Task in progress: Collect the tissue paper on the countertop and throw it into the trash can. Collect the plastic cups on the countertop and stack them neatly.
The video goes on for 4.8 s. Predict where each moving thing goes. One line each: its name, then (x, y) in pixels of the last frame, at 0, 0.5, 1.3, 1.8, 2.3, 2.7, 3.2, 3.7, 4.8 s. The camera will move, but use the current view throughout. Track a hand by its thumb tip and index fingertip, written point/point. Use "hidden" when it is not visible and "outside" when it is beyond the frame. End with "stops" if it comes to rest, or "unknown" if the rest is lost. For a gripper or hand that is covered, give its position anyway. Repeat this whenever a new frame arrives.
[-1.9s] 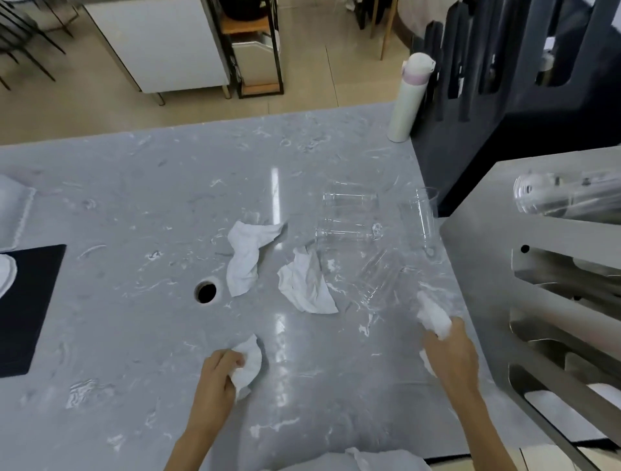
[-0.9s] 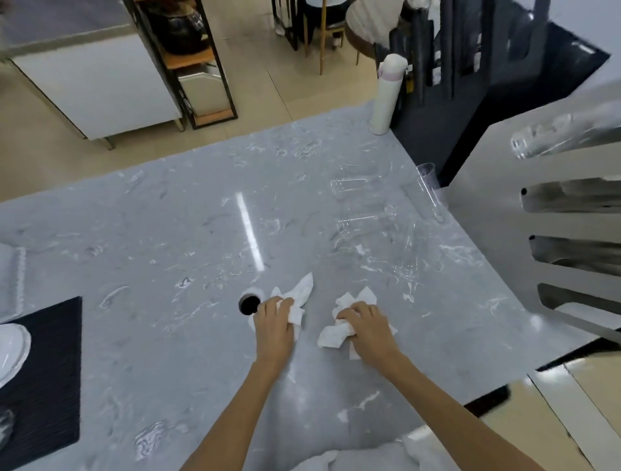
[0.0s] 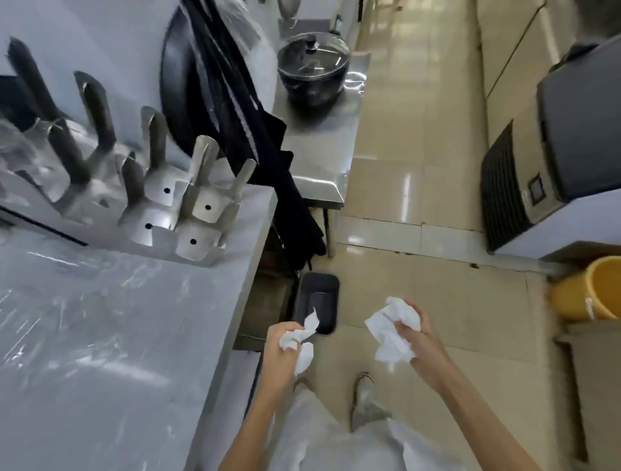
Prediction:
crumpled white tissue: (391, 348) (363, 319) (328, 316) hidden hidden hidden hidden hidden hidden
long crumpled white tissue: (301, 338) (314, 295) (319, 291) (340, 273) hidden hidden hidden hidden hidden
crumpled white tissue: (394, 320) (368, 297) (323, 308) (340, 287) hidden hidden hidden hidden hidden
clear plastic cup: (32, 343) (32, 343) (32, 343) (32, 343) (32, 343) (32, 343) (32, 343) (32, 343) (20, 422)
left hand: (297, 340)/(298, 352) (314, 285)/(313, 288) (318, 304)/(322, 300) (330, 287)/(325, 292) (299, 310)/(295, 326) outside outside (10, 453)/(17, 436) (29, 427)/outside
right hand: (395, 322)/(390, 302) (372, 307)/(378, 298) (320, 317)/(327, 312) (368, 311)/(364, 315) (426, 274)/(416, 278) (290, 318)/(282, 316) outside (112, 318)/(78, 316) (29, 389)/(2, 389)

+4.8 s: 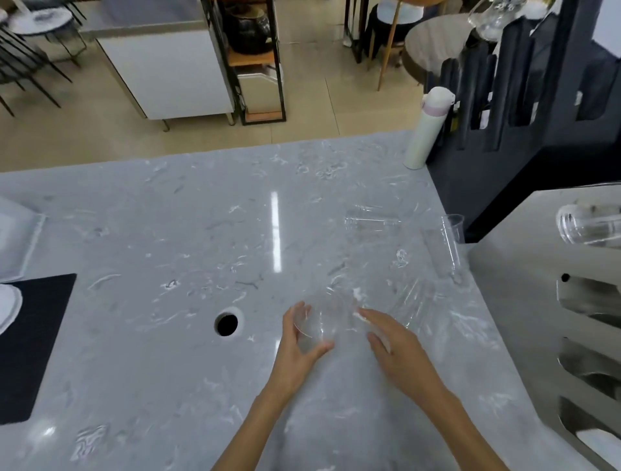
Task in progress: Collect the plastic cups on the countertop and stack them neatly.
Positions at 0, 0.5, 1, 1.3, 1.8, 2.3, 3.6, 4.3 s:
clear plastic cup: (321, 317) (324, 334) (331, 357) (353, 365) (350, 354) (319, 304) (358, 339) (355, 333)
clear plastic cup: (409, 304) (408, 319) (402, 305) (376, 340) (359, 344) (322, 294) (362, 331) (358, 325)
clear plastic cup: (373, 226) (373, 226) (373, 226) (373, 226) (373, 226) (361, 217) (365, 319) (358, 317)
clear plastic cup: (447, 248) (447, 248) (447, 248) (447, 248) (447, 248) (447, 248) (447, 248) (430, 252)
left hand: (333, 344)/(305, 305) (344, 353)/(311, 317) (356, 381)/(331, 337) (376, 389)/(348, 345) (364, 380)/(343, 340) (338, 324)/(305, 291) (372, 365)/(345, 326) (370, 354)/(341, 317)
right hand: (369, 333)/(359, 308) (441, 330)/(399, 289) (416, 324)/(428, 280) (380, 388)/(390, 321) (376, 371)/(384, 303) (353, 231)/(357, 192) (405, 297)/(413, 260) (423, 242)/(435, 224)

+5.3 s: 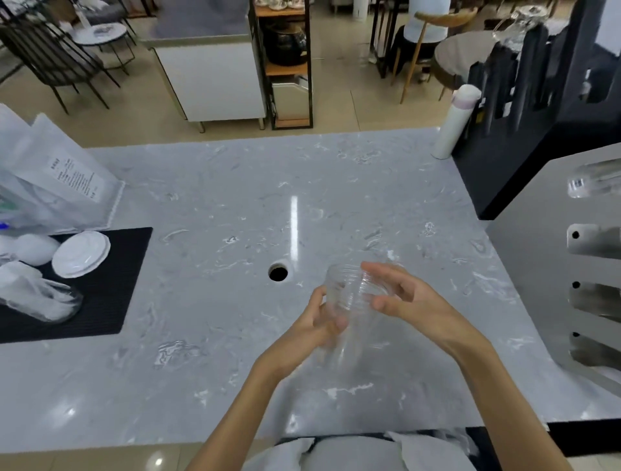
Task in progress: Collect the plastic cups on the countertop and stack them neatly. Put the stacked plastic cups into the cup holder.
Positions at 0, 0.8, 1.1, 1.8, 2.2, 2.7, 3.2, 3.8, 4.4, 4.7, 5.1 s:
clear plastic cup: (347, 325) (459, 393) (540, 351) outside outside outside outside outside outside outside outside
clear plastic cup: (348, 317) (457, 387) (536, 344) outside outside outside outside outside outside outside outside
clear plastic cup: (349, 309) (457, 380) (542, 338) outside outside outside outside outside outside outside outside
clear plastic cup: (350, 300) (454, 374) (527, 332) outside outside outside outside outside outside (617, 174) outside
clear plastic cup: (595, 180) (595, 180) (595, 180) outside (617, 170) outside outside (611, 175) (608, 176) (604, 174) (617, 172)
left hand: (355, 320)/(345, 287) (437, 354)/(436, 330) (484, 285)/(490, 294) (601, 180)/(598, 173) (602, 195)/(603, 142) (584, 196)/(613, 146) (590, 195)/outside (580, 195)/(587, 149) (581, 193)/(588, 154) (573, 191)/(599, 151) (582, 188)/(608, 146)
right hand: (369, 304)/(359, 268) (444, 418)/(485, 399) (535, 383)/(570, 355) outside outside outside outside outside outside outside outside

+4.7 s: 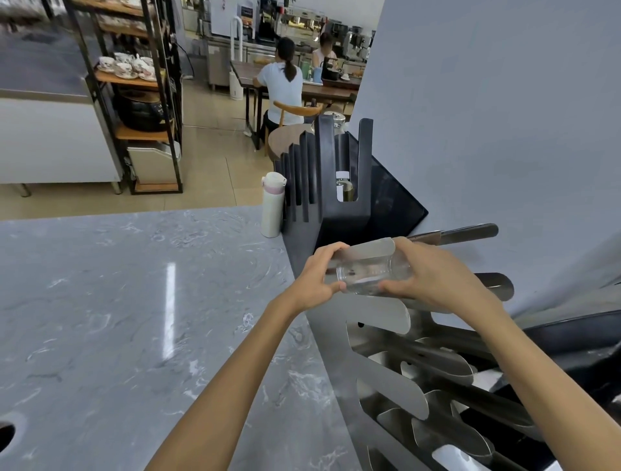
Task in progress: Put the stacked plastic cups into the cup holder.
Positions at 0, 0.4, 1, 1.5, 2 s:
clear plastic cup: (376, 270) (379, 270) (381, 273) (383, 272) (393, 272)
clear plastic cup: (373, 270) (376, 270) (377, 273) (380, 272) (390, 273)
clear plastic cup: (369, 271) (372, 271) (374, 273) (376, 273) (386, 274)
clear plastic cup: (365, 271) (368, 271) (370, 273) (372, 272) (382, 275)
clear plastic cup: (354, 272) (359, 271) (359, 273) (360, 274) (371, 274)
left hand: (346, 283)/(353, 246) (349, 281)/(353, 244) (339, 271)/(350, 244) (347, 278)/(355, 243) (344, 279)/(334, 234)
right hand: (375, 282)/(384, 245) (368, 274)/(400, 251) (383, 286)/(397, 239) (383, 276)/(404, 249) (403, 269)/(420, 245)

